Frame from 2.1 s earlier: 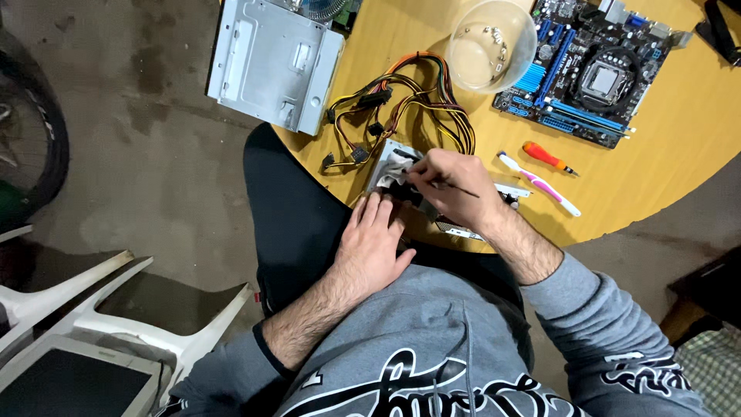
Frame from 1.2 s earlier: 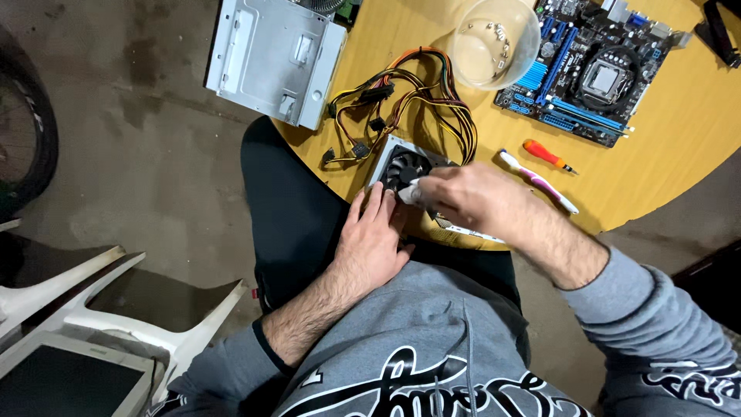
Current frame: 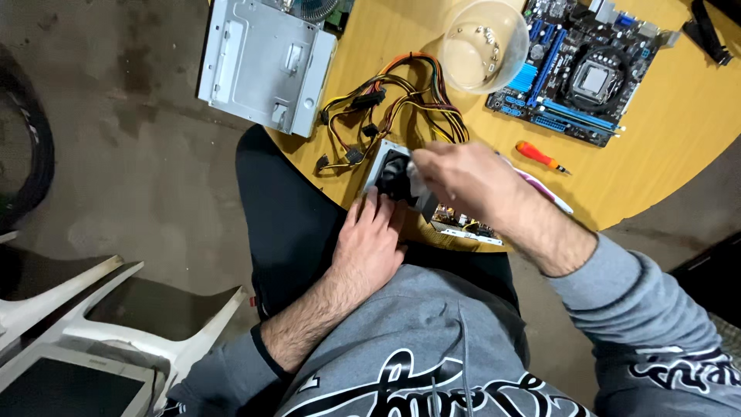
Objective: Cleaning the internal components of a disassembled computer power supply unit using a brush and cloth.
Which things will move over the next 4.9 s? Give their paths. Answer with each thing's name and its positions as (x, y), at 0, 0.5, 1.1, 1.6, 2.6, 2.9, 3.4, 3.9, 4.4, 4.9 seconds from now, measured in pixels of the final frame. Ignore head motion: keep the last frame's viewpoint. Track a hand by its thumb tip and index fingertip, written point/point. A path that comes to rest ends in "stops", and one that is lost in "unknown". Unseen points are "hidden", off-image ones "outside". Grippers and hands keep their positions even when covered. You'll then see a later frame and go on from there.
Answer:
white cleaning cloth: (416, 178) (419, 187) (403, 200) (400, 161) (382, 197) (400, 252) (430, 269) (426, 261) (418, 263) (407, 195)
thin paintbrush: hidden (451, 205) (448, 182) (445, 163) (549, 265) (517, 251) (487, 255) (483, 258) (486, 253) (495, 245)
power supply cover with black fan: (396, 176) (398, 177) (399, 176) (401, 182) (413, 181) stops
left hand: (406, 245)/(401, 205) (404, 245)/(399, 210) (407, 256)/(397, 214) (403, 254)/(394, 213) (397, 220)/(384, 205) (402, 269)/(397, 255) (432, 275)/(419, 267) (421, 254)/(418, 250) (406, 261)/(408, 247) (406, 205)/(418, 198)
right hand: (431, 175)/(424, 178) (435, 194)/(428, 189) (416, 202)/(417, 203) (420, 165)/(425, 164) (520, 248)/(519, 247) (461, 264)/(455, 251) (441, 274)/(446, 270) (446, 270)/(449, 268) (437, 270)/(430, 249) (461, 252)/(456, 249)

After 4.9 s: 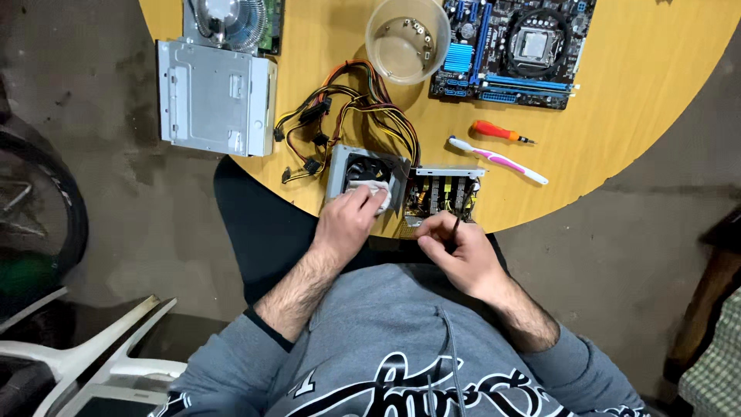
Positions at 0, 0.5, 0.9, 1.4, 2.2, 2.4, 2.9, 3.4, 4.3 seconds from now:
white cleaning cloth: (373, 192) (376, 192) (376, 174) (367, 181) (415, 254) (426, 253) (522, 196) (626, 4) (626, 4)
thin paintbrush: (456, 226) (454, 225) (457, 223) (455, 224) (446, 215) (467, 216) (588, 185) (655, 92) (542, 122)
left hand: (371, 202)/(383, 193) (390, 196)/(389, 200) (373, 188)/(376, 166) (378, 197)/(380, 195) (416, 247)/(423, 232) (421, 251)/(425, 243) (434, 232)/(435, 195) (404, 211)/(407, 197) (390, 238)/(387, 206)
right hand: (424, 239)/(418, 237) (422, 237)/(417, 233) (427, 236)/(423, 231) (423, 235)/(418, 229) (424, 239)/(422, 229) (448, 233)/(443, 241) (534, 202)/(543, 190) (639, 108)/(629, 106) (548, 144)/(552, 141)

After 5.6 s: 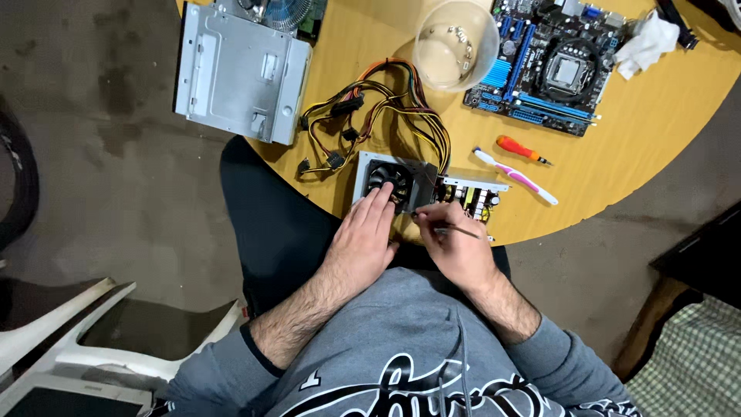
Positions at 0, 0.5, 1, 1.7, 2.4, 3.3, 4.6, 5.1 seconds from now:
thin paintbrush: (448, 226) (449, 221) (447, 210) (441, 196) (447, 200) (443, 212) (415, 203) (419, 199)
left hand: (394, 244)/(391, 204) (391, 244)/(390, 205) (392, 243)/(390, 204) (391, 244)/(391, 203) (391, 243)/(390, 210) (379, 225)/(371, 222) (356, 209)/(351, 187) (356, 209)/(353, 188)
right hand: (421, 217)/(431, 216) (418, 209)/(428, 209) (419, 195)/(426, 198) (423, 188)/(431, 190) (421, 196)/(430, 194) (426, 201)/(428, 201) (398, 200)/(397, 198) (408, 188)/(406, 189)

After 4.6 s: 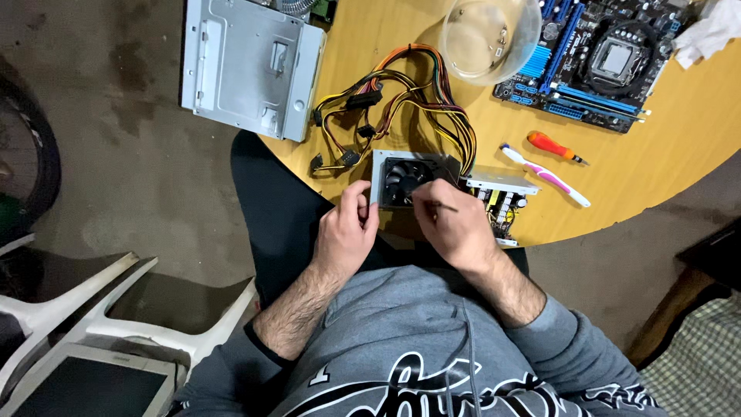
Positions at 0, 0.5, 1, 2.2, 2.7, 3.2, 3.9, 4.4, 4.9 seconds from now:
thin paintbrush: (435, 203) (440, 200) (544, 224) (549, 235) (555, 242) (510, 233) (601, 252) (592, 241) (520, 219)
power supply cover with black fan: (408, 182) (408, 183) (419, 190) (427, 196) (423, 190) (424, 196) (415, 196) (431, 187) (439, 178)
power supply base with circuit board and cables: (497, 208) (497, 208) (497, 208) (511, 216) (509, 210) (509, 213) (506, 216) (511, 225) (515, 219)
left hand: (372, 206)/(367, 184) (371, 206)/(369, 185) (438, 224)/(442, 194) (467, 240)/(489, 185) (466, 239)/(486, 181) (464, 239)/(486, 181) (461, 236)/(514, 183) (467, 252)/(504, 187) (466, 254)/(507, 183)
right hand: (416, 199)/(415, 198) (429, 187)/(426, 189) (516, 227)/(501, 224) (536, 225)/(528, 225) (522, 223)/(535, 231) (497, 220)/(506, 223) (573, 237)/(582, 239) (555, 230)/(567, 230) (498, 217)/(505, 214)

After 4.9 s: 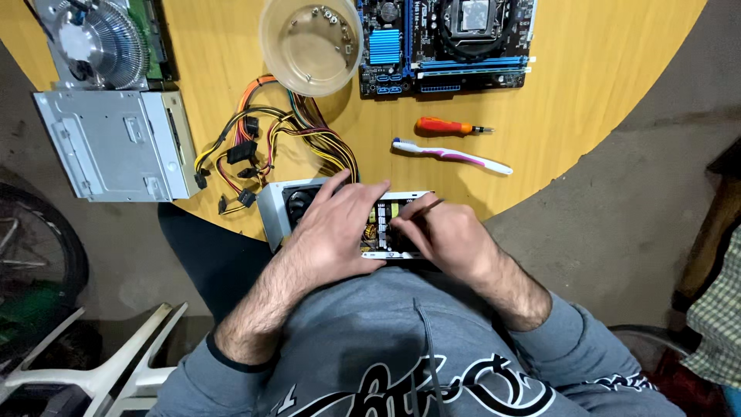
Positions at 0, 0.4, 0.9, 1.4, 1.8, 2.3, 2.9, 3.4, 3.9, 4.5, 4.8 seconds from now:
thin paintbrush: (421, 213) (422, 213) (476, 210) (452, 211) (454, 199) (441, 210) (481, 201) (441, 222) (515, 195) (469, 192) (503, 197)
right hand: (398, 217)/(406, 213) (398, 222)/(404, 217) (440, 212)/(457, 211) (423, 214)/(432, 213) (421, 208)/(424, 208) (419, 219)/(423, 210) (445, 209)/(449, 204) (421, 219)/(420, 217) (486, 191)/(497, 191) (446, 195)/(453, 194) (476, 192)/(484, 196)

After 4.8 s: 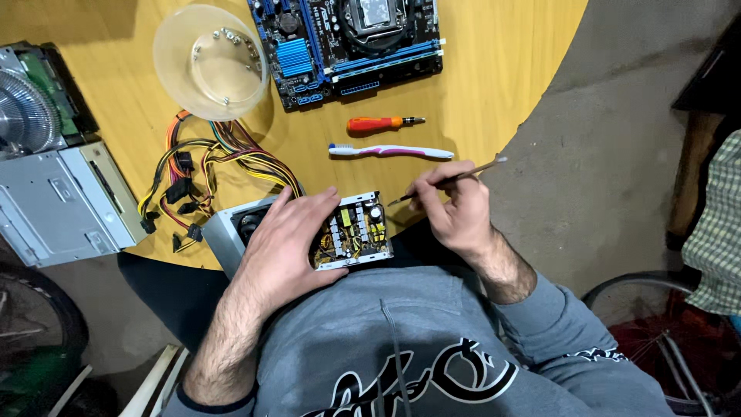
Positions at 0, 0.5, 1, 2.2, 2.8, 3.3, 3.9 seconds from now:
thin paintbrush: (447, 181) (423, 187) (418, 200) (428, 225) (433, 233) (428, 238) (422, 234)
left hand: (344, 272)/(341, 197) (342, 273)/(340, 197) (341, 273)/(341, 197) (342, 272)/(341, 202) (342, 272)/(340, 202) (341, 274)/(339, 203) (348, 249)/(333, 180)
right hand: (419, 181)/(428, 183) (400, 194)/(404, 193) (398, 213)/(397, 208) (398, 225)/(400, 222) (397, 233)/(404, 237) (390, 235)/(393, 240) (380, 219)/(384, 216)

